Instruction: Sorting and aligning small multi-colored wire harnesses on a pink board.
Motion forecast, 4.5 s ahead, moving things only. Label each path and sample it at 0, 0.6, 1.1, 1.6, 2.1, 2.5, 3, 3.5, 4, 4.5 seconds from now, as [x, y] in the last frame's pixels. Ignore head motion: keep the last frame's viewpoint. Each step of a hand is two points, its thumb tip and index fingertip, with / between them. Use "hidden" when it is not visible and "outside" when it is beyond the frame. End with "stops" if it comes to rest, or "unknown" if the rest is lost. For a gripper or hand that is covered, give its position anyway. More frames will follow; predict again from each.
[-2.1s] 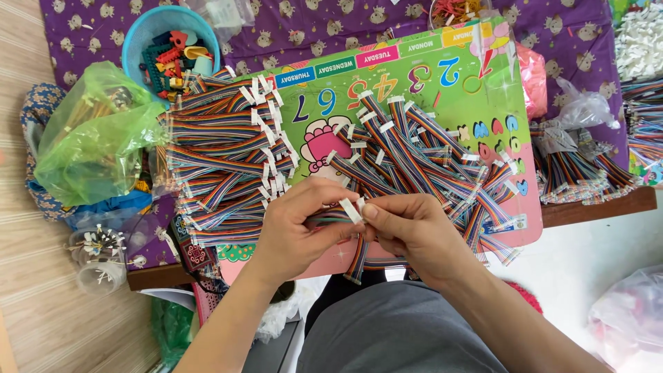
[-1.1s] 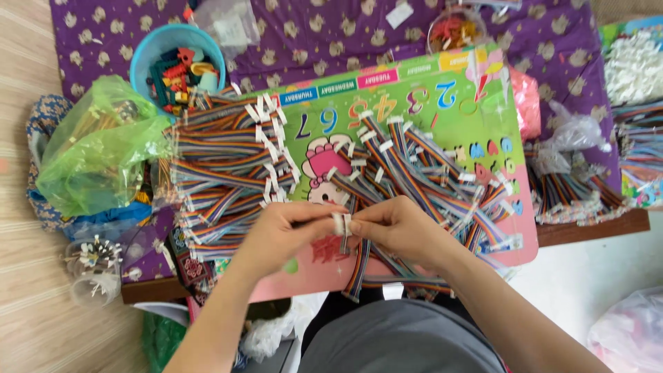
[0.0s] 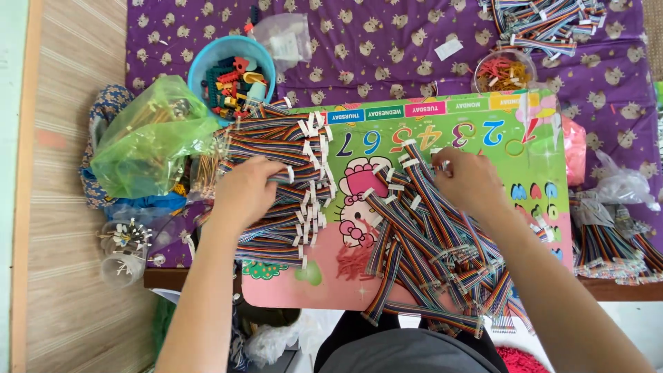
rainbow wire harness with white connector: [271, 176] [339, 244] [351, 236] [356, 230] [358, 234] [388, 259] [388, 264] [384, 269] [385, 269] [376, 269]
rainbow wire harness with white connector: [451, 176] [534, 255] [463, 261] [428, 278] [406, 285] [404, 281] [390, 299] [418, 278] [421, 280] [418, 286]
left hand: [271, 186]/[284, 174] [341, 248]/[342, 245] [364, 242]/[361, 234] [363, 239]/[361, 232] [382, 241]/[383, 234] [402, 261]/[419, 251] [418, 278]/[426, 252] [407, 274]/[419, 253] [422, 299]/[427, 248] [407, 276]/[412, 258]
right hand: [437, 175]/[434, 164] [577, 205]/[556, 190] [520, 248]/[503, 239] [458, 253]/[449, 248] [425, 255]/[418, 249] [421, 253]/[409, 246] [418, 264]/[406, 261] [421, 262]/[410, 262] [427, 263]/[410, 261] [414, 272]/[399, 264]

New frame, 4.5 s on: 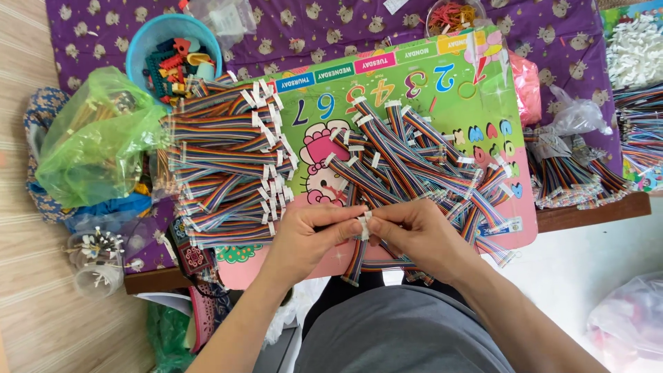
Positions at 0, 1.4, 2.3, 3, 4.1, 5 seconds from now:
rainbow wire harness with white connector: [334, 226] [320, 201] [203, 227] [204, 269] [350, 245] [347, 249]
rainbow wire harness with white connector: hidden [393, 201] [369, 271] [366, 277] [361, 275] [384, 243]
left hand: [365, 228]/[368, 210] [337, 203]/[338, 185] [218, 230]/[217, 201] [199, 241]/[192, 226] [379, 236]/[378, 210] [376, 234]/[381, 214]
right hand: [372, 223]/[359, 218] [418, 156]/[418, 153] [395, 203]/[390, 207] [389, 213]/[384, 217] [384, 218]/[378, 217] [384, 228]/[371, 219]

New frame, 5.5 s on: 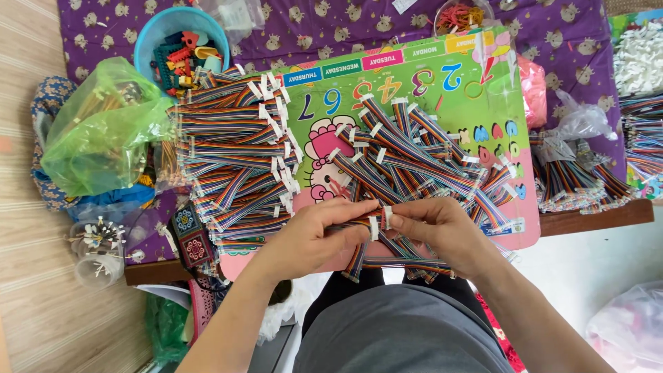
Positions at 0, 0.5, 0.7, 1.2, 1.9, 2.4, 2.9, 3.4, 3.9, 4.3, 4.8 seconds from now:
rainbow wire harness with white connector: [347, 227] [344, 223] [322, 228] [275, 232] [359, 250] [332, 257] [358, 221] [359, 187] [356, 160] [357, 154] [455, 235]
rainbow wire harness with white connector: [391, 238] [389, 236] [368, 237] hidden hidden hidden hidden hidden hidden hidden hidden
loose pile of rainbow wire harnesses: [423, 171] [423, 171] [423, 171] [421, 174] [454, 127] [451, 121] [460, 131] stops
rainbow wire harness with white connector: hidden hidden hidden [383, 142] [383, 142] [383, 142] [384, 132] [507, 108] [530, 177] [525, 217] [430, 258]
left hand: [368, 231]/[375, 204] [376, 230]/[375, 210] [344, 233]/[347, 220] [293, 231]/[284, 210] [371, 245]/[361, 214] [330, 255]/[322, 220] [361, 198]/[338, 177] [357, 181]/[352, 161] [354, 166]/[355, 155] [354, 165]/[357, 155] [469, 224]/[483, 216]
right hand: [392, 223]/[379, 212] [383, 226]/[366, 216] [365, 229]/[354, 223] [400, 210]/[421, 153] [425, 149]/[460, 98] [432, 144]/[433, 101] [365, 136]/[344, 123] [550, 94]/[542, 78] [573, 159]/[564, 145] [606, 203]/[593, 198] [478, 214]/[476, 238]

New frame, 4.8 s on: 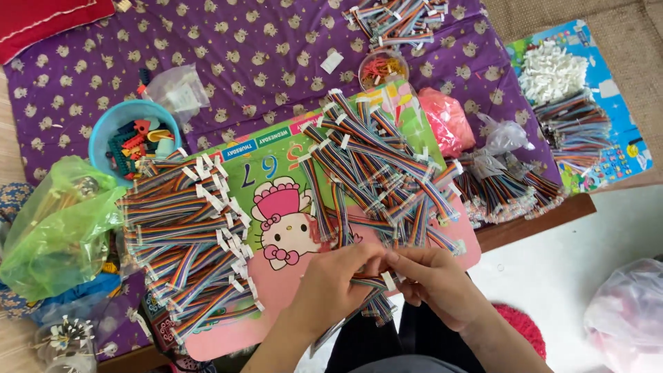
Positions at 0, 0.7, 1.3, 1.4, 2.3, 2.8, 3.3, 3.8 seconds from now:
rainbow wire harness with white connector: [360, 285] [360, 340] [354, 319] [349, 326] [350, 331] [397, 304] [318, 253] [270, 220]
rainbow wire harness with white connector: [357, 306] [385, 307] [391, 310] [388, 314] [388, 326] [428, 311] hidden hidden
left hand: [373, 271]/[380, 263] [351, 331]/[379, 296] [382, 322]/[387, 289] [382, 331]/[379, 304] [391, 359]/[375, 302] [421, 303]/[421, 283] unknown
right hand: [387, 256]/[391, 279] [380, 289]/[369, 296] [382, 297]/[382, 304] [379, 304]/[384, 316] [381, 310]/[384, 329] [430, 298]/[427, 318] [451, 174]/[443, 170] [501, 182]/[502, 184]

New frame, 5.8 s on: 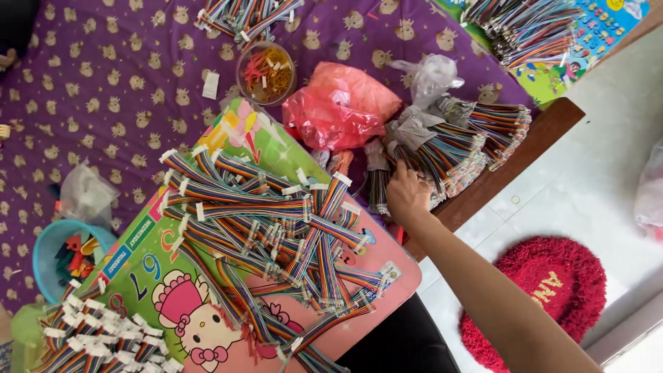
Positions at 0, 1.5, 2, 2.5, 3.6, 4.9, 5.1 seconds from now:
right hand: [398, 196]/[398, 179] [339, 286]/[342, 285] unknown

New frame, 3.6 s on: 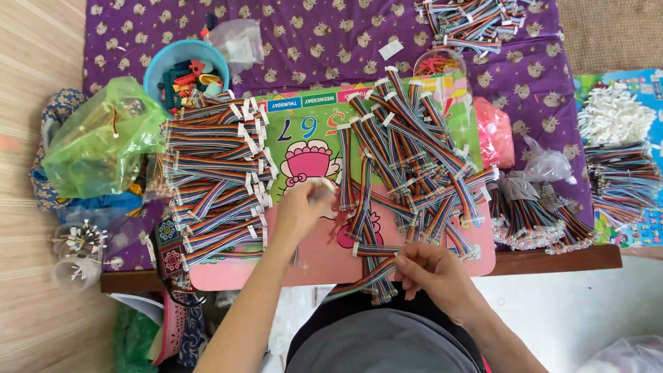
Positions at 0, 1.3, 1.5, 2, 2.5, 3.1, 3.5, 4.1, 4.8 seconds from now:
rainbow wire harness with white connector: [309, 202] [363, 224] [368, 237] [371, 248] [361, 256] [319, 221] [321, 233] [325, 242] [360, 254]
rainbow wire harness with white connector: [365, 280] [407, 244] [412, 249] [415, 258] [420, 267] [416, 277] [450, 271] [450, 271] hidden
rainbow wire harness with white connector: [381, 251] [381, 251] [381, 251] [381, 251] [381, 251] [381, 251] [389, 253] [399, 252] [440, 295]
left hand: [334, 202]/[333, 207] [387, 232]/[394, 218] [387, 247]/[401, 226] [394, 254]/[408, 236] [388, 267]/[401, 240] [356, 234]/[348, 214] [331, 239]/[330, 229] [346, 245]/[345, 228] [386, 252]/[394, 235]
right hand: [397, 260]/[394, 269] [393, 228]/[389, 224] [396, 233]/[390, 229] [405, 249]/[397, 242] [403, 256]/[391, 244] [428, 218]/[418, 227] [360, 255]/[357, 247] [371, 247]/[362, 242] [386, 233]/[382, 234]

